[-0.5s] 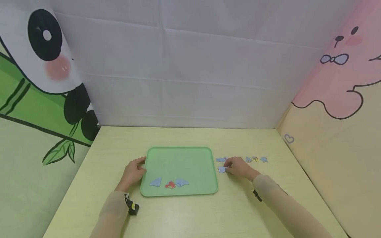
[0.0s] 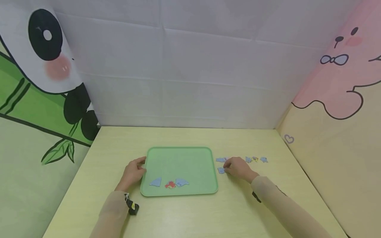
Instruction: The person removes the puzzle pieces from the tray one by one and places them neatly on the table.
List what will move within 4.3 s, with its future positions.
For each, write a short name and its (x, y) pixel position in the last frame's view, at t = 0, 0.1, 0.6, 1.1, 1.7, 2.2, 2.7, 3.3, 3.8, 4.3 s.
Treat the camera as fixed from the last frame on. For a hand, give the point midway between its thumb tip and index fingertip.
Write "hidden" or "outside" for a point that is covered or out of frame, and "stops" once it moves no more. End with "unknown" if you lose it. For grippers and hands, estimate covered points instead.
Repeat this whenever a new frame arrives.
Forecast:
rounded blue puzzle piece: (182, 182) (182, 182) (182, 182) (182, 182) (182, 182) (181, 179) (182, 179) (185, 179) (193, 174) (212, 168)
right hand: (219, 168) (219, 168) (207, 162) (187, 171) (175, 180) (175, 179) (177, 179) (179, 175) (189, 171) (207, 164)

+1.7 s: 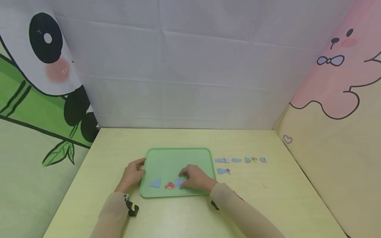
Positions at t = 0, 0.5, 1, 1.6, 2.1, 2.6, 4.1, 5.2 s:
rounded blue puzzle piece: (180, 183) (181, 180) (181, 180) (184, 180) (193, 175) (211, 169) (237, 172) (239, 173)
right hand: (174, 181) (175, 180) (176, 180) (178, 176) (188, 171) (206, 165) (231, 169) (230, 167)

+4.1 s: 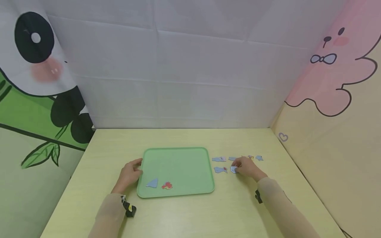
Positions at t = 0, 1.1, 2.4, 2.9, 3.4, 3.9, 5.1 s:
right hand: (228, 167) (227, 165) (178, 171) (164, 178) (160, 183) (160, 184) (158, 187)

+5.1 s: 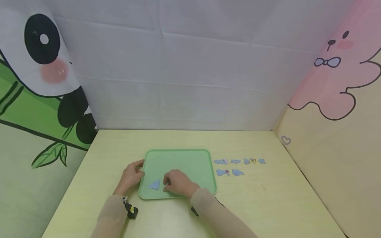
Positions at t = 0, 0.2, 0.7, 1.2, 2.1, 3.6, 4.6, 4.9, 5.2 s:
red puzzle piece: (167, 188) (167, 188) (169, 187) (172, 185) (216, 169) (253, 175) stops
right hand: (160, 187) (159, 187) (162, 188) (167, 185) (208, 167) (246, 173) (216, 166) (197, 164) (184, 166)

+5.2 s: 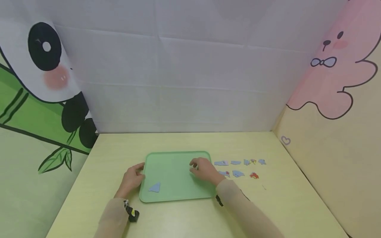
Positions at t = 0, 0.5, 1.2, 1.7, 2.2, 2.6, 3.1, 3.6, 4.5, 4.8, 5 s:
triangular blue puzzle piece: (155, 188) (155, 188) (155, 188) (153, 189) (154, 188) (154, 188) (154, 188) (161, 186) (193, 172) (207, 169) (214, 168)
right hand: (185, 167) (170, 174) (150, 188) (150, 188) (150, 188) (149, 188) (150, 185) (158, 181) (188, 168) (202, 165) (209, 164)

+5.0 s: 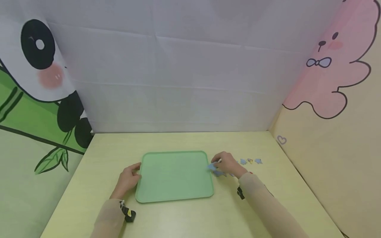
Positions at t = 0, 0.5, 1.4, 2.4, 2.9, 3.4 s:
triangular blue puzzle piece: (212, 167) (238, 165) (260, 171) stops
right hand: (208, 163) (232, 162) (256, 168) (256, 172) (256, 171) (253, 168)

